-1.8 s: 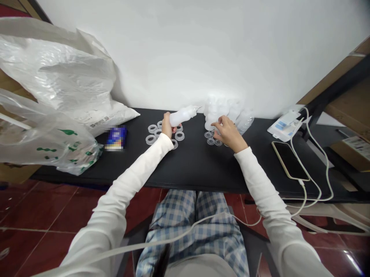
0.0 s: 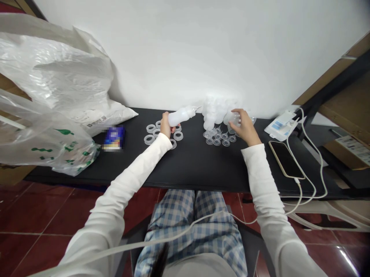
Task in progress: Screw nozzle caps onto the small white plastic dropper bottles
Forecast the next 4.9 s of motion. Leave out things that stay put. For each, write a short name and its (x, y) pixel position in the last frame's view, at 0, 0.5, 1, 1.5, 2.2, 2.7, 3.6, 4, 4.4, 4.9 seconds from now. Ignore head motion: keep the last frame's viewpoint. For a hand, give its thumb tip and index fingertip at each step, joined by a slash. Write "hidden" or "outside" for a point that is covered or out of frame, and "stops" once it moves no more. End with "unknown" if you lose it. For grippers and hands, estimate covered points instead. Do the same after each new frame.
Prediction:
white plastic bottle: (179, 116) (179, 116) (179, 116) (179, 116) (179, 117) (180, 117) (190, 124) (196, 130) (194, 130) (193, 127)
translucent screw collar ring: (191, 111) (191, 111) (192, 111) (192, 111) (192, 111) (193, 112) (204, 126) (210, 133) (208, 132) (209, 128)
clear nozzle tip: (197, 109) (197, 109) (198, 109) (197, 109) (198, 109) (198, 109) (209, 127) hidden hidden hidden
clear dome cover: (231, 119) (232, 118) (231, 118) (233, 113) (237, 117) (251, 120) hidden hidden hidden hidden
left hand: (167, 106)/(175, 116) (167, 106)/(176, 117) (168, 108)/(176, 118) (167, 108)/(176, 118) (168, 108)/(176, 118) (168, 108)/(176, 118) (183, 116)/(184, 119) (189, 124)/(191, 123) (186, 116)/(188, 126) (190, 123)/(188, 120)
right hand: (230, 123)/(230, 112) (231, 122)/(233, 112) (226, 122)/(231, 114) (204, 137)/(201, 133) (233, 112)/(237, 113) (251, 115)/(253, 115) (216, 127)/(214, 116) (201, 135)/(203, 126) (201, 136)/(203, 132) (206, 131)/(207, 127)

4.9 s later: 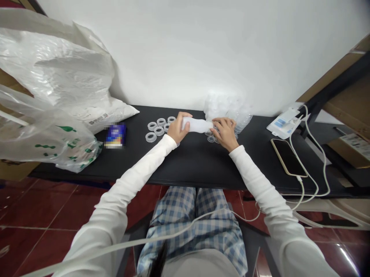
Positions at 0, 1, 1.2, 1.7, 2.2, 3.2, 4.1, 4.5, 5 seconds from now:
white plastic bottle: (195, 125) (174, 107) (171, 106) (187, 108) (199, 107) stops
translucent screw collar ring: (211, 125) (235, 123) (233, 121) (231, 122) (228, 124) (202, 129) (169, 133) hidden hidden
clear nozzle tip: hidden (236, 120) (234, 119) (232, 120) (229, 122) (205, 129) (218, 125) hidden hidden
left hand: (191, 120)/(189, 117) (181, 114)/(170, 105) (175, 113)/(168, 103) (189, 115)/(184, 105) (199, 114)/(196, 104) (204, 122)/(200, 130) (171, 137)/(167, 132) (175, 131)/(170, 124) (187, 133)/(187, 133)
right hand: (208, 129)/(209, 125) (227, 117)/(235, 113) (224, 118)/(232, 113) (225, 118)/(228, 118) (220, 120)/(227, 116) (204, 131)/(204, 131) (213, 127)/(214, 121) (201, 134)/(198, 131) (202, 135)/(199, 131)

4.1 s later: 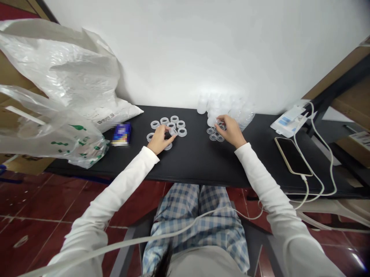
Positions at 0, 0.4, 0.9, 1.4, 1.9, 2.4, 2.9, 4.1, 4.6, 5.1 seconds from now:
translucent screw collar ring: (182, 132) (182, 132) (184, 130) (186, 128) (188, 126) (195, 126) (195, 122) (201, 128) stops
left hand: (174, 136)/(170, 131) (177, 130)/(172, 123) (189, 132)/(190, 132) (190, 129)/(191, 128) (196, 132)/(200, 131) (192, 132)/(198, 126) (194, 123)/(190, 120) (201, 124)/(197, 125) (204, 129)/(199, 125) (202, 129)/(199, 126)
right hand: (215, 125)/(216, 119) (203, 132)/(200, 129) (204, 134)/(201, 130) (204, 134)/(200, 127) (211, 125)/(208, 124) (204, 133)/(202, 133) (205, 130)/(202, 127) (205, 126)/(207, 121) (203, 126)/(203, 127) (202, 128)/(204, 129)

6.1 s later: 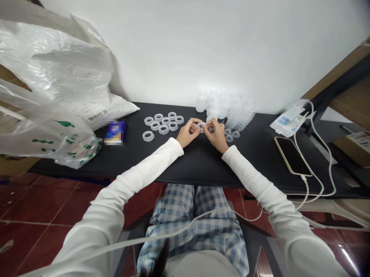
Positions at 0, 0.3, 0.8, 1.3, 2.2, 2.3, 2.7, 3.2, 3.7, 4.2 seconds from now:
white plastic bottle: (201, 102) (201, 102) (201, 102) (201, 102) (201, 101) (201, 101) (191, 108) (191, 120) (191, 123) (189, 126)
translucent screw collar ring: (201, 126) (201, 126) (200, 126) (198, 126) (214, 117) (214, 116) (210, 120) (206, 119) (203, 123) (201, 126)
clear nozzle tip: (202, 129) (201, 129) (201, 128) (200, 120) (216, 118) (216, 118) (213, 120) (212, 120) (208, 124) (206, 126)
left hand: (202, 130)/(201, 123) (202, 130)/(200, 124) (202, 128)/(198, 124) (200, 125)/(195, 124) (204, 102)/(197, 95) (205, 102)/(198, 95) (197, 114)/(189, 102) (191, 126)/(194, 113) (191, 129)/(193, 114) (188, 127)/(192, 119)
right hand: (201, 124)/(205, 128) (202, 126)/(206, 129) (201, 125)/(203, 129) (199, 129)/(203, 121) (213, 119)/(214, 113) (214, 119)/(216, 114) (211, 121)/(214, 116) (209, 121)/(212, 117) (206, 127)/(206, 123) (204, 129)/(203, 128)

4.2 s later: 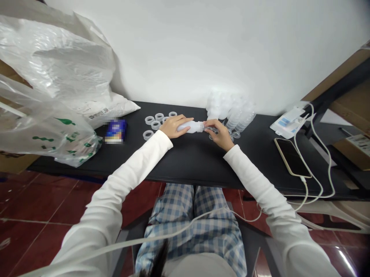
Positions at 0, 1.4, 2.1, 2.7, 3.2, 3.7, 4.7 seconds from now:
clear dome cover: hidden hidden hidden (240, 114) (214, 120) (211, 124) (211, 125)
left hand: (189, 127)/(192, 119) (195, 133)/(196, 119) (193, 127)/(197, 122) (194, 129)/(193, 117) (193, 127)/(192, 115) (194, 131)/(193, 118) (200, 134)/(200, 122)
right hand: (205, 129)/(204, 128) (201, 132)/(201, 122) (202, 128)/(202, 124) (236, 111)/(242, 103) (216, 118)/(217, 112) (206, 127)/(208, 120) (213, 120)/(210, 120)

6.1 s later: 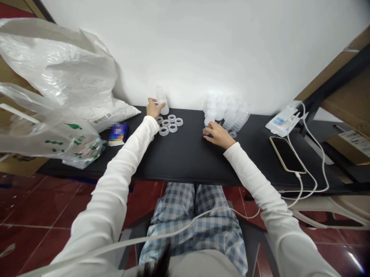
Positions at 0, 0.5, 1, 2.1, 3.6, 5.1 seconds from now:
translucent screw collar ring: (149, 138) (149, 138) (195, 125) (200, 128) stops
clear nozzle tip: hidden (206, 132) (207, 123) (202, 128) stops
left hand: (164, 105)/(157, 101) (151, 143)/(146, 137) (196, 126)/(191, 128) (204, 129)/(201, 125) (202, 127)/(201, 127) (201, 128)/(197, 126)
right hand: (205, 136)/(203, 135) (209, 133)/(203, 134) (209, 124)/(204, 122) (202, 126)/(207, 128) (201, 127)/(203, 129) (198, 128)/(199, 128)

